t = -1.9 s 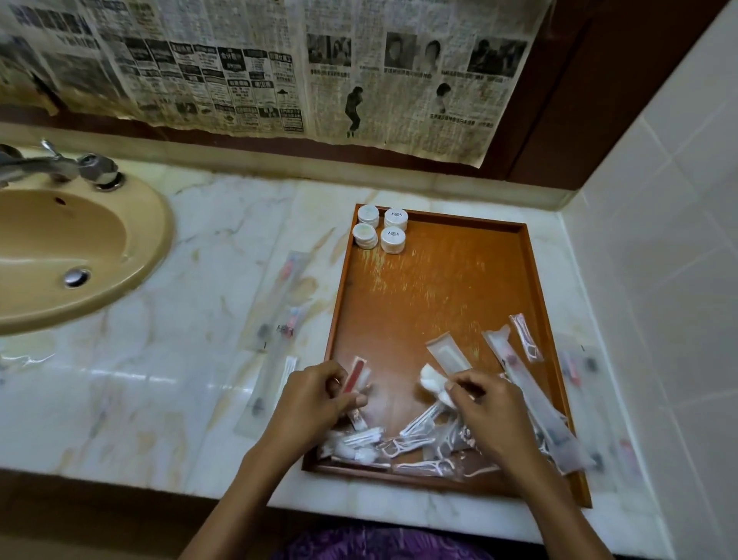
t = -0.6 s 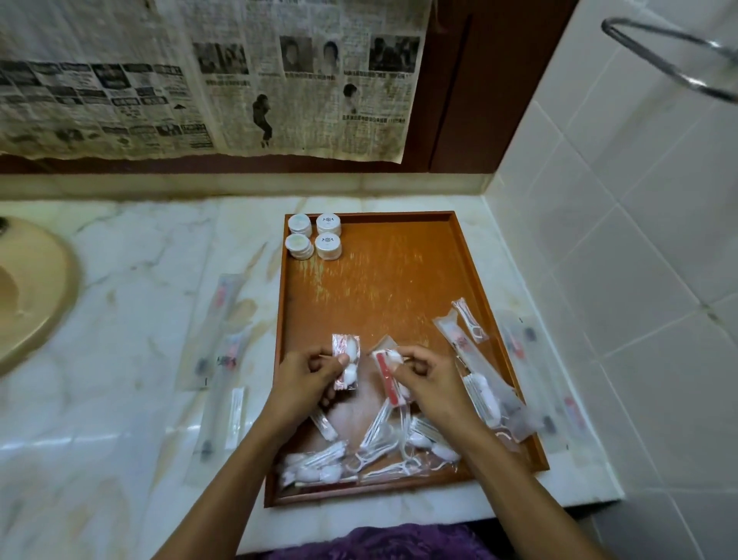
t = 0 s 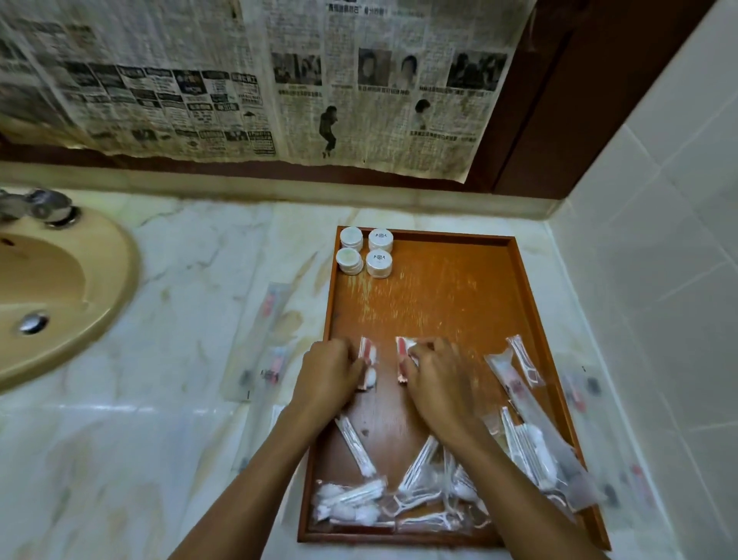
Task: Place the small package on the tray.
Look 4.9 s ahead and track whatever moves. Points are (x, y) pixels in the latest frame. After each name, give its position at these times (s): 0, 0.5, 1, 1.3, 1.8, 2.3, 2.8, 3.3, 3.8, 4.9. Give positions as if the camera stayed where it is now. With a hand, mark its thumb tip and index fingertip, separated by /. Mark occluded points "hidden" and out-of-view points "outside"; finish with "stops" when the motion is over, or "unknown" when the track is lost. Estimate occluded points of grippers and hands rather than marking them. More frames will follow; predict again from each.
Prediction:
small packet with cotton balls and red file: (367, 363) (372, 361) (349, 297) stops
small packet with cotton balls and red file: (406, 358) (407, 353) (380, 307) (370, 296) stops
left hand: (364, 356)/(353, 368) (359, 378)/(353, 372) (341, 300)/(339, 295) (340, 295)/(336, 288) (345, 263)/(342, 241) (349, 261)/(347, 245) (350, 262)/(346, 244) (349, 257)/(343, 246) (347, 257)/(342, 249) (345, 253)/(339, 253)
right hand: (406, 351)/(407, 347) (412, 363)/(413, 360) (386, 305)/(382, 304) (379, 290)/(379, 284) (353, 259)/(357, 242) (364, 266)/(357, 255) (358, 260)/(360, 245) (356, 260)/(363, 251) (355, 262)/(360, 255) (353, 260)/(366, 251)

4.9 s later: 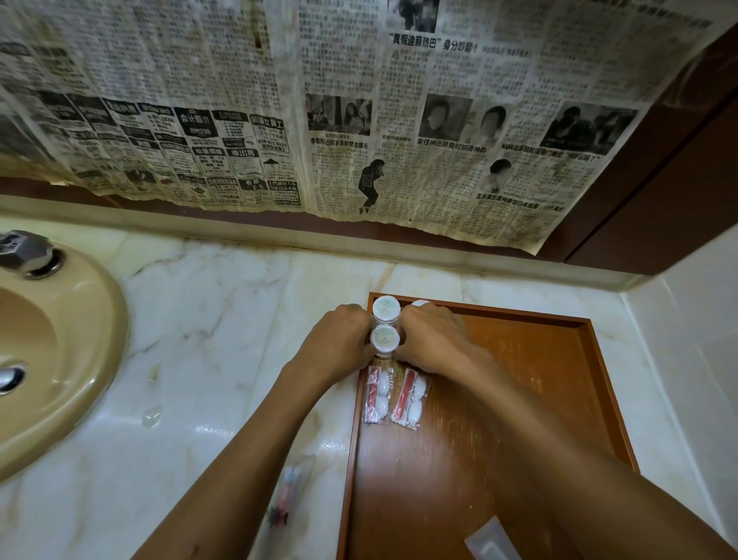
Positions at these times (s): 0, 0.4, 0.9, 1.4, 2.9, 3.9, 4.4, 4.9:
left hand: (379, 337)/(371, 333) (370, 341)/(367, 338) (386, 397)/(376, 395) (402, 369)/(401, 353) (385, 406)/(384, 396) (385, 404)/(378, 389) (383, 404)/(378, 391) (379, 456)/(381, 437)
right hand: (389, 346)/(408, 342) (408, 343)/(411, 331) (411, 413)/(412, 394) (438, 369)/(442, 347) (414, 417)/(413, 394) (425, 415)/(418, 394) (423, 416)/(416, 395) (429, 439)/(428, 394)

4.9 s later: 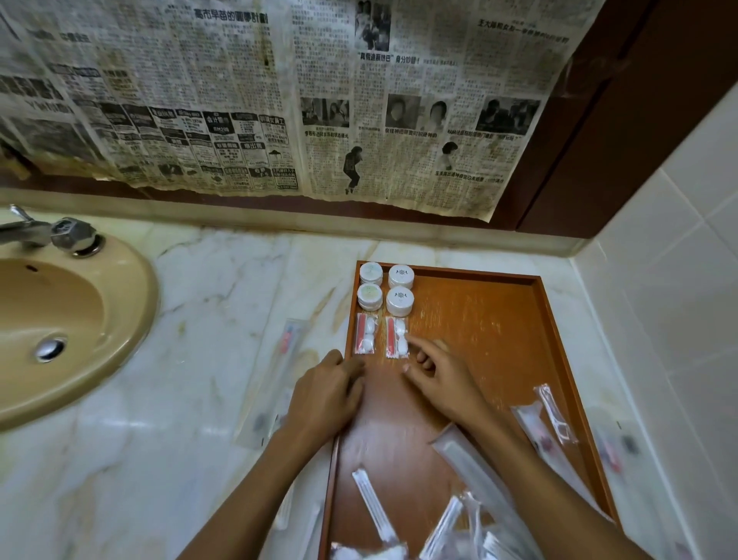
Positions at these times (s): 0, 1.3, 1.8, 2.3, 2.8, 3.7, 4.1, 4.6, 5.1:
small packet with cotton balls and red file: hidden hidden outside outside (419, 511) (370, 434) (378, 409) (390, 388) (387, 403)
small packet with cotton balls and red file: (498, 546) (550, 523) (504, 493) (501, 540) (513, 519) (425, 434) (438, 414) (426, 410) (424, 416)
left hand: (364, 373)/(367, 363) (424, 508)/(432, 487) outside outside (426, 540)/(423, 531) (372, 458)/(374, 426) (371, 413)/(383, 396) (384, 403)/(378, 410) (365, 397)/(377, 387)
right hand: (405, 363)/(405, 331) (544, 531)/(557, 535) (515, 487)/(503, 461) (517, 519)/(510, 509) (517, 507)/(511, 485) (428, 450)/(438, 457) (441, 424)/(438, 409) (423, 410)/(435, 391) (425, 424)/(429, 407)

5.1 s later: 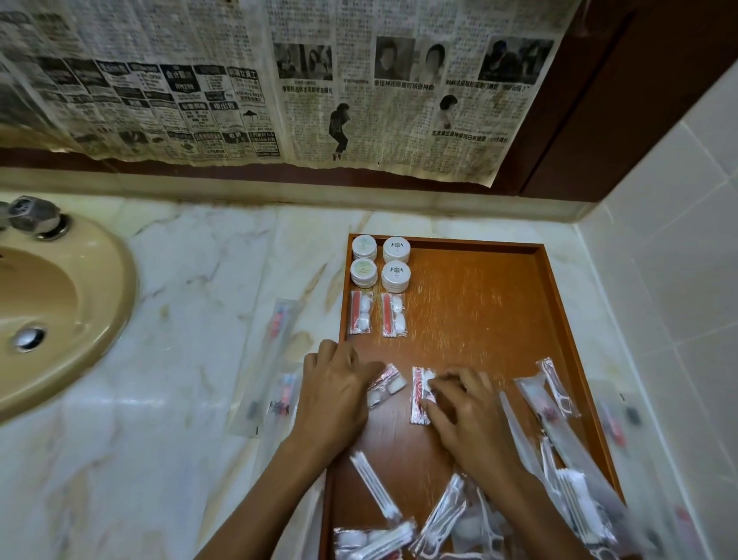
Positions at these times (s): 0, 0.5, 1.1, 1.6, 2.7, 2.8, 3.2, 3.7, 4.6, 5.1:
small packet with cotton balls and red file: (385, 384) (366, 374) (359, 369) (359, 369) (358, 382) (358, 392) stops
small packet with cotton balls and red file: (423, 395) (409, 382) (392, 370) stops
small packet with cotton balls and red file: (362, 542) (362, 542) (362, 542) (362, 542) (362, 542) (362, 542) (362, 542) (371, 537) (474, 495) (472, 464)
small packet with cotton balls and red file: (582, 505) (582, 505) (582, 505) (582, 505) (582, 505) (582, 505) (582, 505) (582, 505) (561, 511) (579, 526)
slim packet of cotton swabs: (385, 542) (385, 542) (385, 542) (385, 542) (385, 542) (385, 542) (384, 546) (449, 469) hidden hidden
left hand: (362, 379)/(374, 367) (350, 374)/(345, 376) (349, 374)/(348, 362) (352, 364)/(343, 359) (342, 398)/(344, 376) (342, 407)/(343, 384) (334, 473)/(339, 459) outside/(357, 539) (481, 529)/(483, 521) (486, 489)/(489, 476)
right hand: (425, 403)/(429, 386) (411, 394)/(406, 378) (391, 384)/(391, 367) (391, 384)/(391, 363) (406, 417)/(410, 380) (404, 433)/(406, 400) (403, 554)/(396, 524) (471, 498)/(471, 492) (560, 526)/(557, 491) (652, 485)/(645, 466)

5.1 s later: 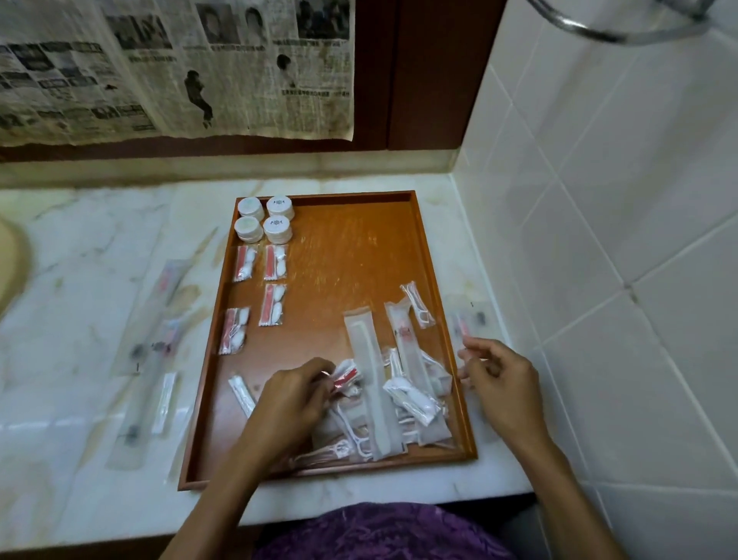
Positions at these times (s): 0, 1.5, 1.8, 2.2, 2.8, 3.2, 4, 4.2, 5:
small packet with cotton balls and red file: (234, 330) (234, 330) (233, 330) (237, 313) (240, 306) stops
small packet with cotton balls and red file: (344, 376) (205, 290) (204, 285) (206, 275) (210, 269) (206, 268) (219, 348) (230, 356) (223, 380)
small packet with cotton balls and red file: (412, 400) (282, 284) (283, 291) (288, 293) (289, 291) (289, 290) (326, 359) (346, 351) (278, 374)
left hand: (331, 380)/(338, 372) (209, 310)/(203, 304) (223, 314)/(202, 310) (232, 294)/(214, 298) (237, 286)/(224, 288) (231, 285)/(218, 293) (222, 370)/(236, 352) (233, 372)/(246, 350) (209, 404)/(224, 369)
right hand: (468, 357)/(460, 342) (274, 296)/(267, 295) (261, 313)/(272, 304) (264, 310)/(273, 299) (268, 308)/(275, 298) (269, 306)/(273, 297) (318, 390)/(314, 375) (336, 370)/(338, 358) (282, 390)/(278, 356)

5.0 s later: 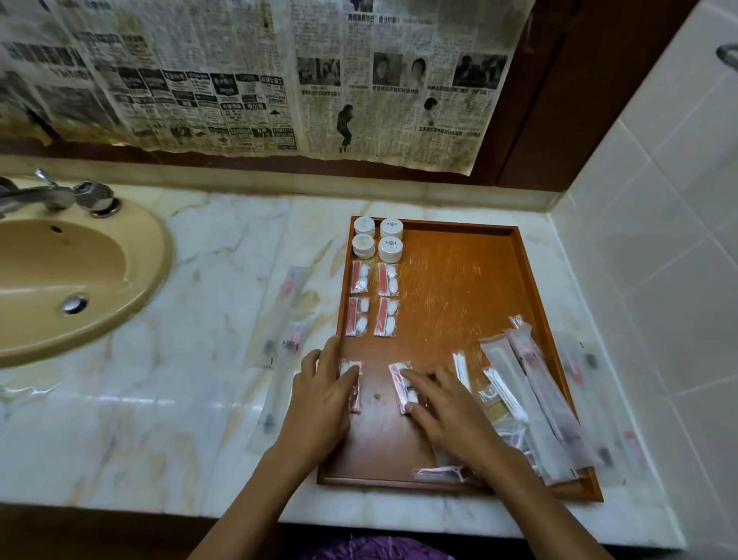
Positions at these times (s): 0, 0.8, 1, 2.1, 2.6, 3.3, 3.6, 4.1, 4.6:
small packet with cotton balls and red file: (352, 384) (353, 363) stops
small packet with cotton balls and red file: (405, 387) (383, 366) stops
slim packet of cotton swabs: hidden hidden hidden (296, 389) (255, 391) (258, 398) (367, 428) (371, 441) (373, 443)
slim packet of cotton swabs: (310, 437) (310, 437) (310, 437) (310, 437) (307, 450) (340, 396) (403, 413) (386, 415) (382, 416)
left hand: (336, 405)/(351, 374) (336, 382)/(343, 353) (336, 387)/(345, 357) (299, 407)/(287, 410) (248, 397)/(261, 390) (263, 399)/(271, 395) (357, 418)/(368, 411) (345, 425)/(346, 430) (355, 416)/(349, 424)
right hand: (407, 402)/(401, 369) (382, 375)/(383, 359) (382, 372)/(382, 355) (386, 375)/(390, 327) (327, 427)/(319, 418) (341, 399)/(342, 402) (414, 417)/(410, 412) (407, 415)/(404, 403) (389, 424)/(390, 418)

